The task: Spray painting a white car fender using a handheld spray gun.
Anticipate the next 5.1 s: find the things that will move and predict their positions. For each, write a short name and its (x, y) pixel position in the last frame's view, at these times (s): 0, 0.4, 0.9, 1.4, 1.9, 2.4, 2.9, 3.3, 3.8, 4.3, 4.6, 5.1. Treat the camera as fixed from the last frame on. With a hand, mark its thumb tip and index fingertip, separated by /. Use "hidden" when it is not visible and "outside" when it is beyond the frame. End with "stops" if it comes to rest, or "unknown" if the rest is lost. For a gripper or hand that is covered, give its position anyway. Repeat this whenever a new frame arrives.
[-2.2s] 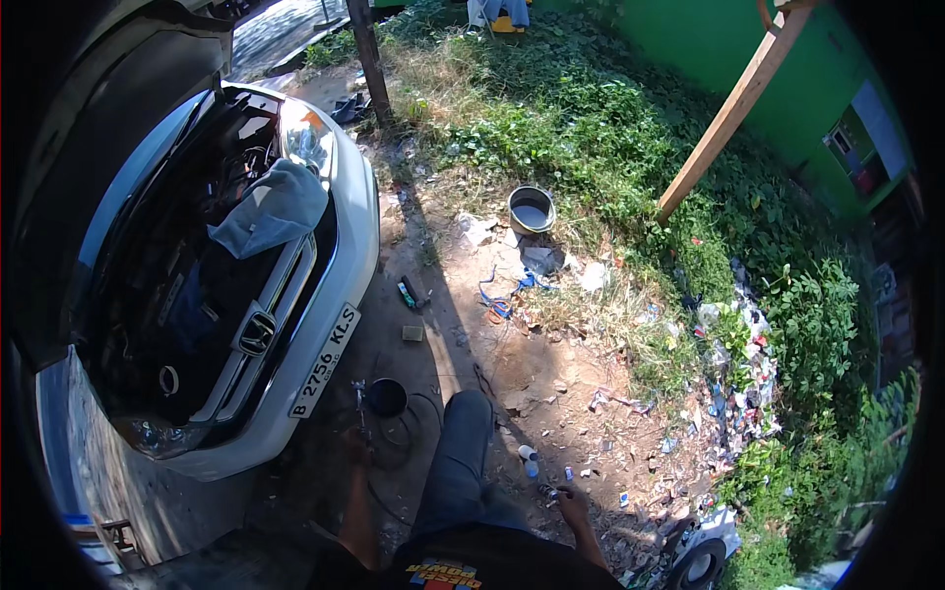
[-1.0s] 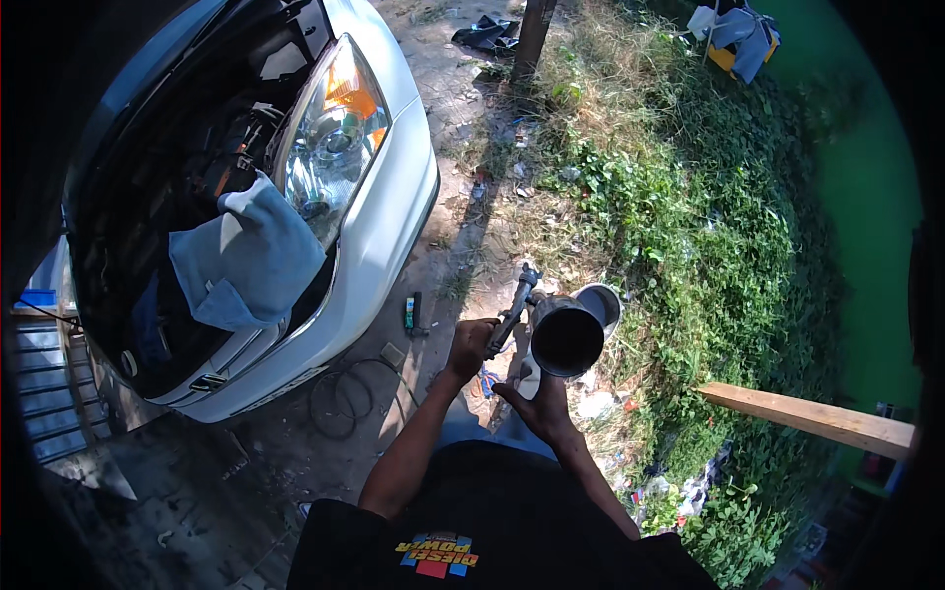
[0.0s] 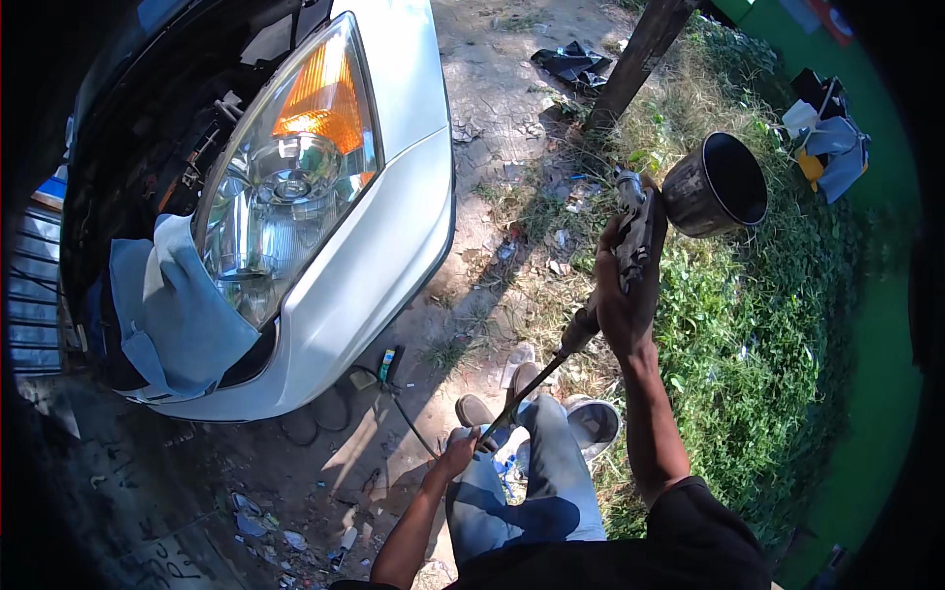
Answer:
metal spray gun with paint cup: (647, 221) (624, 201) (572, 255) (581, 247) (560, 269) (545, 280) (578, 264) (581, 259) (601, 254) (603, 266) (605, 268) (599, 256)
dark green air hose: (475, 442) (489, 437) (531, 423) (515, 433) (513, 440) (516, 438) (518, 435) (519, 434) (519, 430) (500, 417) (497, 416) (460, 397)
left hand: (489, 429)/(495, 440) (518, 435)/(510, 441) (533, 424)/(519, 426) (527, 431)/(516, 433) (523, 436)/(512, 440) (524, 435)/(516, 441) (522, 433)/(515, 440) (524, 432)/(517, 438) (525, 426)/(516, 435) (506, 414)/(493, 431) (502, 411)/(489, 433) (469, 393)/(461, 408)
right hand: (631, 262)/(675, 200) (601, 223)/(624, 178) (562, 269)/(565, 241) (570, 260)/(571, 235) (553, 283)/(552, 258) (545, 296)/(544, 272) (578, 280)/(575, 264) (582, 270)/(574, 260) (603, 265)/(595, 255) (596, 277)/(596, 265) (597, 273)/(595, 264) (589, 260)/(602, 246)

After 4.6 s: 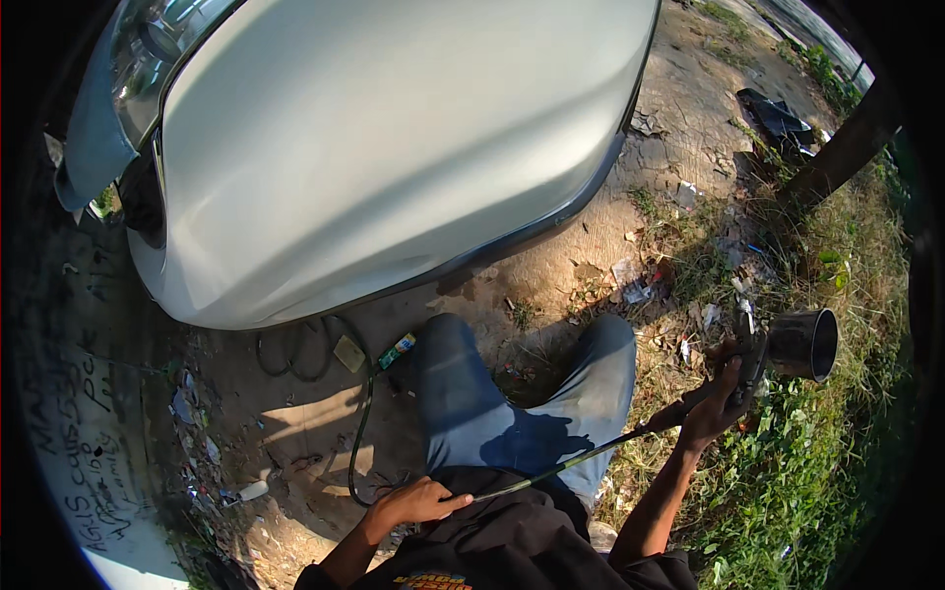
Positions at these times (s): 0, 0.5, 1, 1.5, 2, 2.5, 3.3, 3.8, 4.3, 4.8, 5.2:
metal spray gun with paint cup: (752, 358) (746, 334) (682, 369) (596, 398) (780, 307) (763, 347) (655, 386) (666, 407) stops
dark green air hose: (461, 501) (418, 451) (409, 490) (415, 502) (447, 508) (409, 484) (367, 509) (347, 509) (348, 509) (353, 515) (356, 515)
left hand: (470, 500)/(436, 517) (432, 454)/(412, 467) (423, 492)/(411, 487) (428, 499)/(413, 495) (467, 514)/(442, 509) (423, 488)/(410, 484) (352, 451)/(362, 459) (365, 309)/(363, 260) (331, 300)/(332, 252) (417, 273)/(436, 223) (339, 291)/(338, 248)
right hand: (738, 362)/(736, 344) (731, 333)/(752, 318) (632, 392)/(674, 352) (555, 433)/(559, 415) (763, 327)/(773, 291) (748, 355)/(750, 326) (623, 390)/(673, 362) (644, 408)/(653, 389) (641, 402)/(647, 385) (645, 406)/(663, 387) (646, 406)/(686, 388)

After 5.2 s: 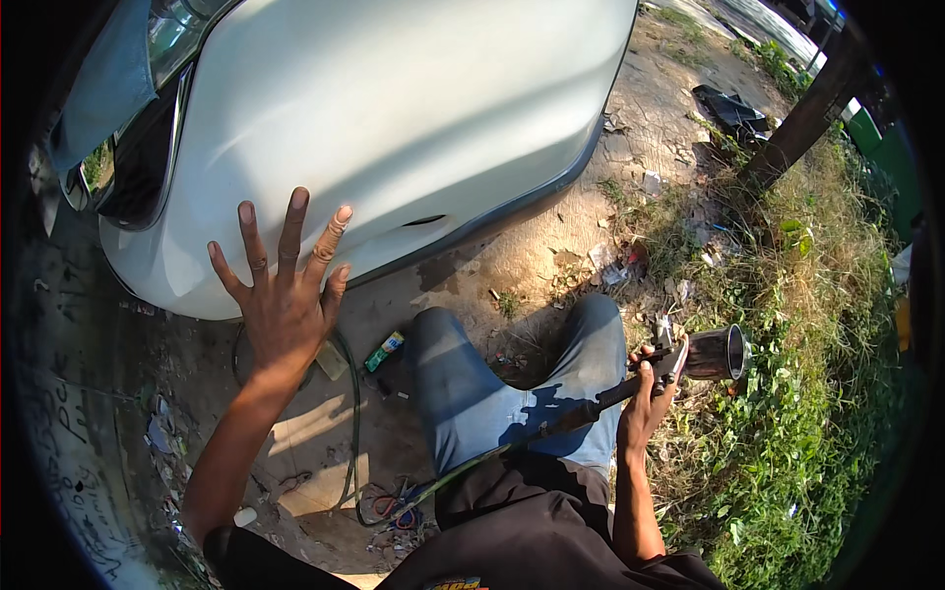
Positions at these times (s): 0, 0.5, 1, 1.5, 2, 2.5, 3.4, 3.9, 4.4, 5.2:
metal spray gun with paint cup: (670, 361) (672, 359) (667, 365) (668, 368) (663, 361) (653, 361) (644, 359) (664, 344) (723, 314) (736, 253)
dark green air hose: (368, 524) (367, 526) (365, 527) (365, 532) (365, 529) (391, 527) (403, 529) (428, 518) (410, 509) (448, 522)
left hand: (345, 267)/(350, 217) (424, 237)/(435, 178) (351, 272)/(335, 216) (455, 225)/(457, 163) (311, 297)/(275, 259) (443, 235)/(382, 185) (343, 394)/(348, 412) (403, 462)/(402, 474) (413, 497)/(398, 515) (457, 529)/(453, 524)
right hand: (647, 365)/(679, 345) (650, 365)/(661, 348) (644, 368)/(679, 346) (646, 369)/(675, 347) (641, 365)/(669, 340) (630, 366)/(660, 342) (622, 365)/(652, 341) (644, 350)/(673, 329) (710, 311)/(734, 295) (732, 283)/(743, 235)

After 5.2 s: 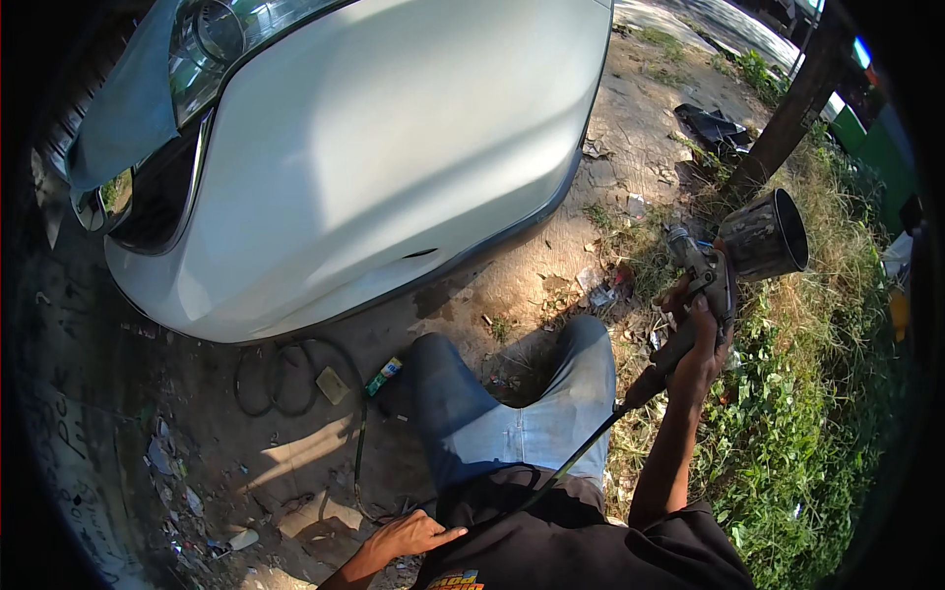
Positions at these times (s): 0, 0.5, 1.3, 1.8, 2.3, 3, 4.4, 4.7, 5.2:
metal spray gun with paint cup: (709, 270) (680, 270) (694, 271) (685, 286) (743, 197) (676, 191) (699, 174) (697, 158) (742, 59)
dark green air hose: (450, 534) (468, 525) (489, 520) (479, 519) (472, 511) (516, 506) (545, 503) (547, 502) (574, 452)
left hand: (459, 540)/(455, 536) (459, 528)/(486, 519) (490, 516)/(462, 529) (483, 518)/(454, 525) (491, 508)/(473, 514) (529, 500)/(512, 510) (557, 494)/(530, 501) (560, 495)/(530, 503) (583, 444)/(547, 462)
right hand: (705, 297)/(717, 253) (671, 300)/(684, 251) (690, 296)/(691, 274) (680, 304)/(671, 289) (728, 213)/(722, 180) (675, 217)/(663, 170) (701, 201)/(682, 153) (700, 182)/(675, 143) (735, 68)/(711, 75)

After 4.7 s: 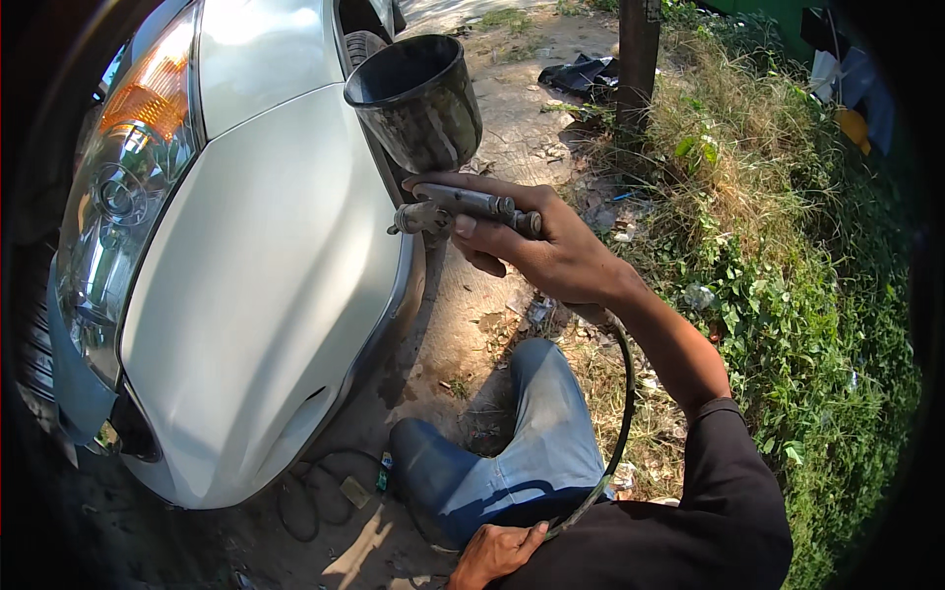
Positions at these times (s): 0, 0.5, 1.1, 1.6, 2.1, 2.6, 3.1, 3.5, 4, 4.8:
metal spray gun with paint cup: (450, 199) (442, 39) (480, 185) (465, 51) (480, 136) (471, 100) (464, 55) (478, 130) (465, 95) (485, 191)
dark green air hose: (540, 538) (535, 493) (567, 508) (565, 447) (577, 469) (567, 460) (557, 447) (567, 473) (560, 468) (573, 496)
left hand: (547, 530)/(527, 543) (536, 486)/(516, 509) (557, 510)/(562, 505) (563, 447)/(560, 449) (574, 471)/(575, 469) (561, 470)/(564, 455) (559, 433)/(546, 458) (561, 480)/(563, 467) (563, 462)/(552, 475) (563, 500)/(566, 496)
right hand: (455, 233)/(427, 196) (432, 62)/(426, 88) (494, 207)/(457, 171) (466, 60)/(462, 84) (494, 151)/(460, 126) (477, 111)/(445, 106) (469, 61)/(458, 83) (491, 143)/(459, 124) (474, 111)/(451, 111) (503, 216)/(459, 177)

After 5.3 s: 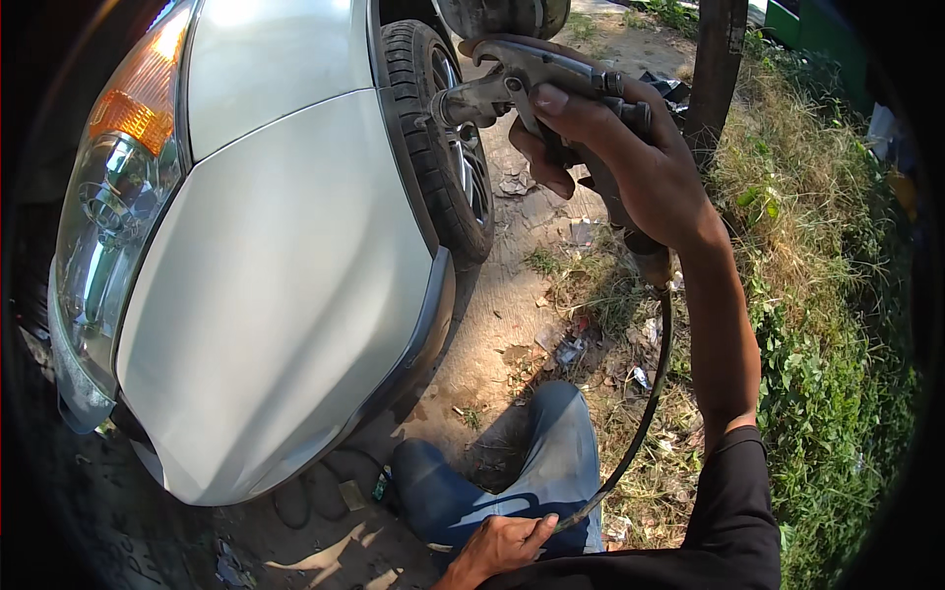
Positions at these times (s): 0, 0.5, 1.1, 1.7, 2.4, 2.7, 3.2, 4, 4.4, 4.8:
metal spray gun with paint cup: (532, 77) (509, 267) (506, 54) (465, 196) (533, 135) (524, 283) (519, 83) (463, 244) (517, 105) (485, 352)
dark green air hose: (552, 530) (564, 555) (551, 512) (561, 536) (557, 530) (565, 554) (545, 530) (547, 561) (532, 549) (533, 580)
left hand: (555, 524)/(542, 535) (561, 551)/(551, 559) (555, 506)/(538, 520) (564, 530)/(548, 542) (563, 522)/(546, 536) (565, 547)/(550, 557) (549, 525)/(529, 540) (546, 560)/(528, 568) (533, 543)/(514, 556) (537, 575)/(520, 583)
right hand: (539, 107)/(503, 111) (531, 308)/(481, 243) (510, 71)/(499, 110) (484, 236)/(439, 185) (548, 155)/(517, 150) (543, 317)/(503, 258) (524, 107)/(505, 134) (477, 287)/(438, 222) (523, 125)/(508, 157) (504, 392)/(466, 328)

